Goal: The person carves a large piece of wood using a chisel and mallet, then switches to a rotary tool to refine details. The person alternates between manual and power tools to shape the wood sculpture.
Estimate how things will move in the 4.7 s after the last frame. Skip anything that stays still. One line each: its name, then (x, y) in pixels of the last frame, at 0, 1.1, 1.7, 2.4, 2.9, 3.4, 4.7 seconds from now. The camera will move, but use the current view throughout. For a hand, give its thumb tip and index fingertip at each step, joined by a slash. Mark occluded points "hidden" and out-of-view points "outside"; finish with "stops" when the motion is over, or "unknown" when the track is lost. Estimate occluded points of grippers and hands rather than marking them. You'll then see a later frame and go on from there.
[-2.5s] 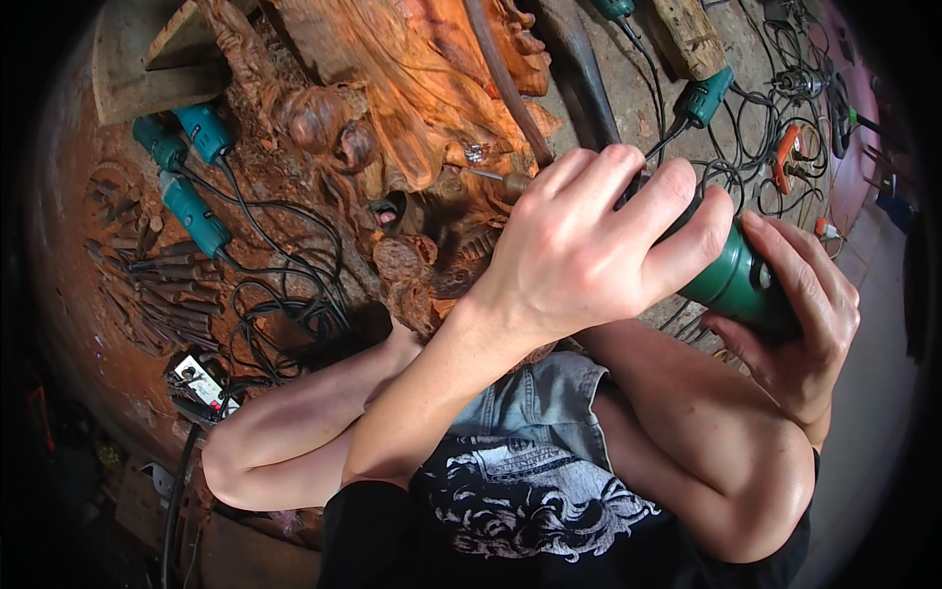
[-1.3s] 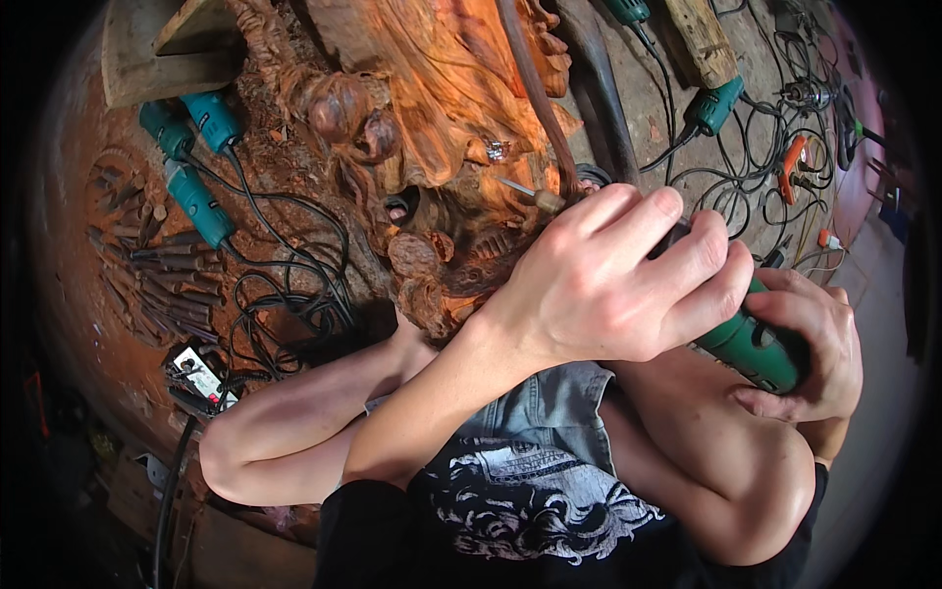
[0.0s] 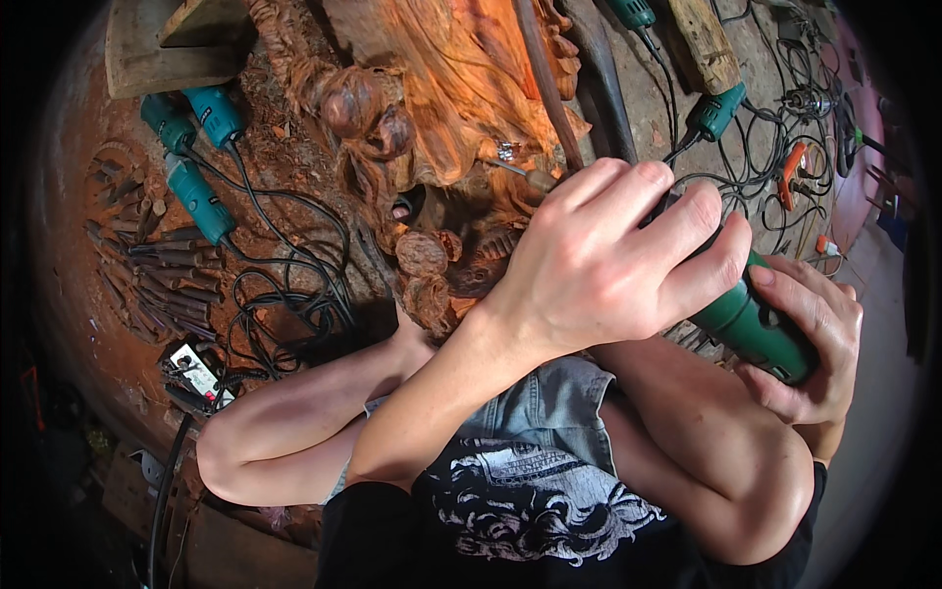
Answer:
green rotary grinder: (692, 280) (694, 275) (694, 280) (626, 422) (624, 370) (624, 371) (627, 394)
left hand: (697, 247)/(713, 230) (690, 241)/(707, 228) (696, 249)/(712, 234) (646, 379)/(691, 384) (613, 322)/(651, 298) (618, 315)/(657, 296) (624, 329)/(668, 313)
right hand: (739, 372)/(750, 272) (734, 381)/(745, 268) (731, 395)/(748, 282) (599, 497)/(658, 475) (618, 474)/(684, 406) (646, 459)/(677, 414) (669, 412)/(672, 419)

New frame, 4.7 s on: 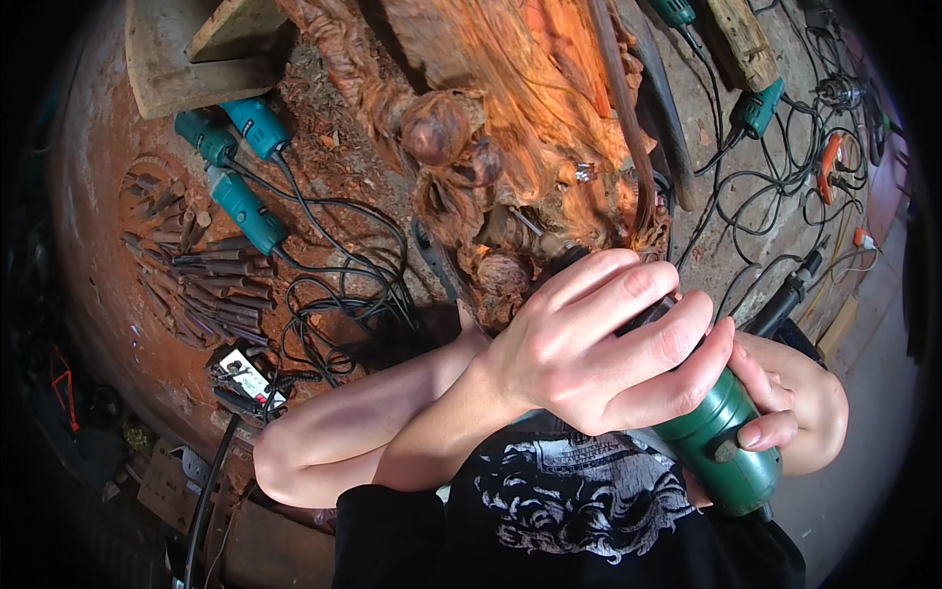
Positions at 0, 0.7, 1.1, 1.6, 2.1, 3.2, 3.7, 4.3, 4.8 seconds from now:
green rotary grinder: (684, 401) (686, 403) (683, 401) (672, 413) (675, 415) (671, 391) (726, 346) (721, 321) (721, 320)
left hand: (685, 342)/(727, 330) (694, 339)/(728, 329) (696, 339)/(727, 332) (689, 345)/(719, 344) (689, 347)/(720, 346) (677, 337)/(711, 321) (724, 316)/(747, 299) (712, 286)/(742, 266) (708, 279)/(740, 258)
right hand: (718, 414)/(723, 424) (726, 443)/(728, 430) (726, 431)/(704, 413) (728, 460)/(750, 403) (729, 458)/(748, 400) (722, 450)/(723, 395) (715, 420)/(759, 323) (721, 388)/(759, 289) (716, 403)/(758, 289)

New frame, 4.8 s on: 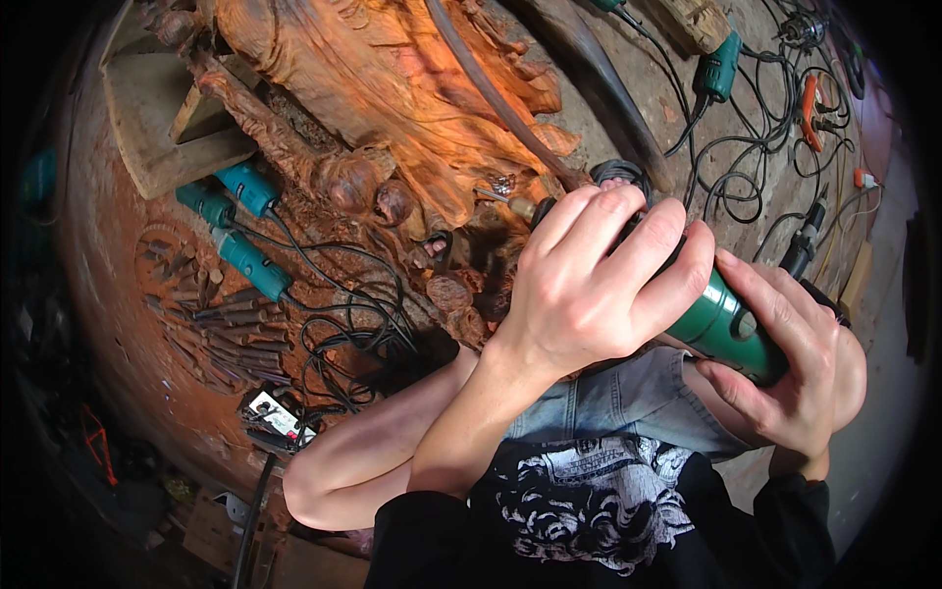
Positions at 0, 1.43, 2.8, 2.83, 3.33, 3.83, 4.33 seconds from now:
green rotary grinder: (687, 299) (685, 308) (691, 309) (691, 310) (682, 303) (684, 304) (673, 401)
left hand: (668, 259)/(694, 230) (679, 273)/(702, 250) (672, 273)/(696, 245) (672, 274)/(697, 247) (661, 260)/(695, 231) (668, 265)/(694, 234) (669, 375)/(712, 360)
right hand: (700, 386)/(725, 259) (710, 384)/(729, 271) (709, 395)/(729, 269) (710, 395)/(730, 270) (691, 387)/(718, 261) (701, 386)/(727, 265) (743, 481)/(742, 481)

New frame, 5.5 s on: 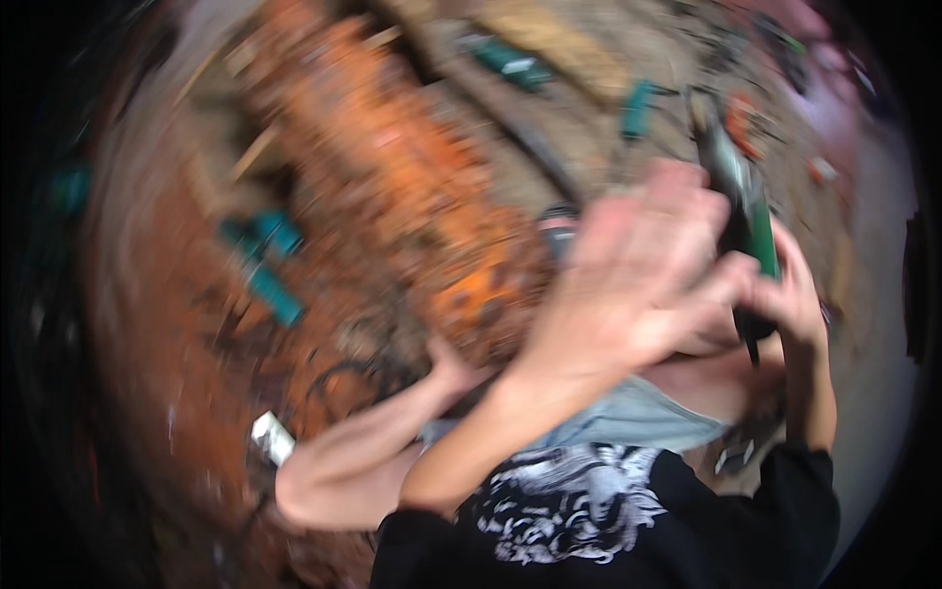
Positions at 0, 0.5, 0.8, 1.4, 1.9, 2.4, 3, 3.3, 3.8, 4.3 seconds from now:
green rotary grinder: (743, 221) (744, 260) (698, 233) (712, 234) stops
long wooden club mallet: (500, 110) (500, 110) (500, 110) (500, 110) (536, 142) (584, 150) (623, 146) (567, 149) (562, 143) (630, 165)
wood-handled chisel: hidden hidden hidden hidden hidden hidden (509, 204) (477, 228) (472, 224) (456, 227)
left hand: (674, 293)/(718, 256) (358, 273)/(337, 251) (327, 264)/(310, 243) (388, 292)/(380, 276) (372, 304)/(369, 292) (281, 328)/(277, 327) (601, 179)/(602, 157) (562, 223)/(552, 201) (565, 234)/(551, 200) (542, 225)/(515, 213)
right hand: (735, 292)/(725, 216) (727, 252)/(734, 248) (676, 233)/(695, 234) (590, 210)/(591, 178) (617, 211)/(608, 193) (607, 274)/(610, 243) (629, 225)/(642, 182) (633, 243)/(642, 219) (636, 238)/(656, 194) (694, 168)/(700, 125)

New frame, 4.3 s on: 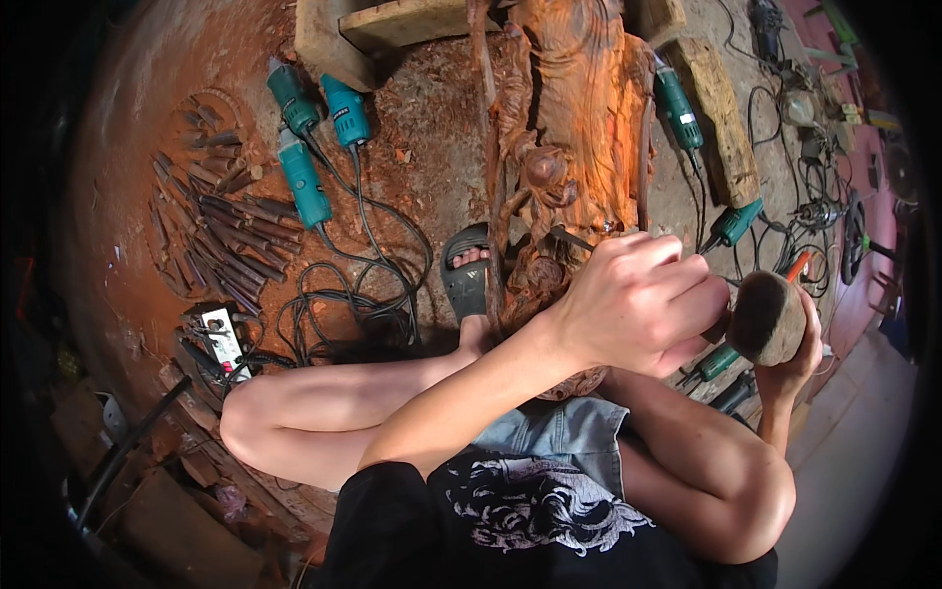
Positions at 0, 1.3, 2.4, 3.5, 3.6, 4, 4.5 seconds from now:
long wooden club mallet: (770, 320) (807, 390) (793, 448) (803, 339) (799, 339) (773, 388) (760, 411)
wood-handled chisel: (618, 265) (611, 290) (610, 306) (609, 282) (609, 283) (612, 274) (594, 297)
left hand: (696, 324)/(691, 303) (677, 342)/(678, 296) (686, 305)/(645, 332) (706, 333)/(661, 346) (709, 328)/(665, 342) (704, 302)/(670, 324) (667, 335)/(620, 354)
right hand: (770, 321)/(798, 297) (832, 329)/(846, 302) (801, 327)/(829, 341) (782, 355)/(810, 348) (777, 355)/(806, 349) (752, 362)/(778, 369) (785, 328)/(816, 337)

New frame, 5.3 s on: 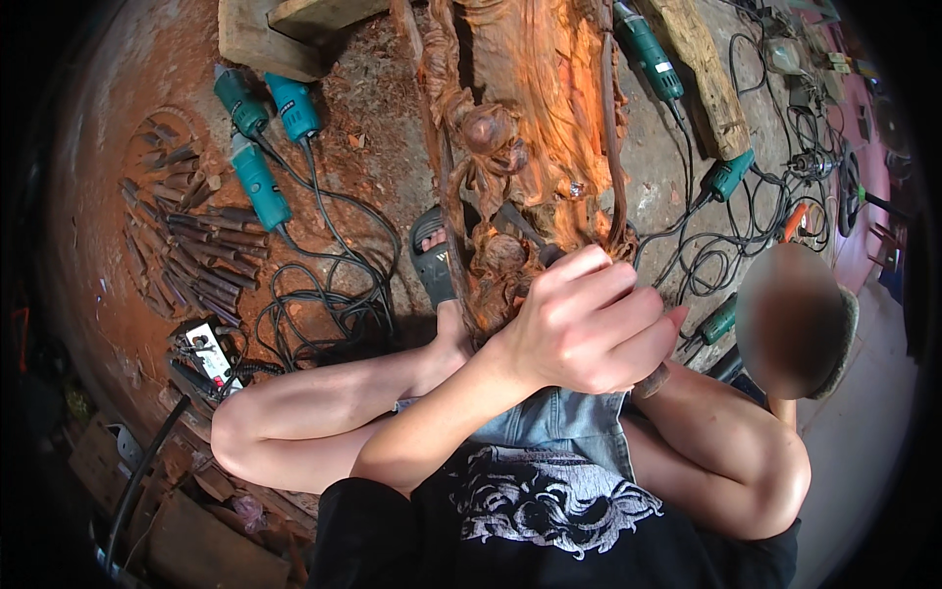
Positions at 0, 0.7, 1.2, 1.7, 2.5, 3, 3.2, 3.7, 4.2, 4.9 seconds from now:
long wooden club mallet: (802, 331) (807, 384) (839, 414) (802, 301) (735, 356) (752, 338) (825, 319) (811, 310) (816, 335) (860, 343)
wood-handled chisel: (567, 280) (577, 259) (588, 267) (611, 285) (569, 268) (578, 272) (629, 292) (596, 266) (590, 261) (610, 239)
left hand: (662, 312)/(638, 330) (674, 270)/(645, 300) (670, 267)/(635, 297) (716, 346)/(683, 347) (672, 294)/(638, 316) (660, 308)/(648, 292) (713, 371)/(710, 340) (714, 337)/(679, 335) (686, 338)/(674, 331) (712, 260)/(692, 269)
right hand: (722, 353)/(752, 360) (716, 348)/(747, 346) (806, 291)/(835, 275) (786, 292)/(824, 265) (767, 297)/(801, 302) (762, 308)/(790, 283) (735, 345)/(762, 328) (759, 325)/(786, 302) (739, 348)/(764, 331) (819, 287)/(843, 252)

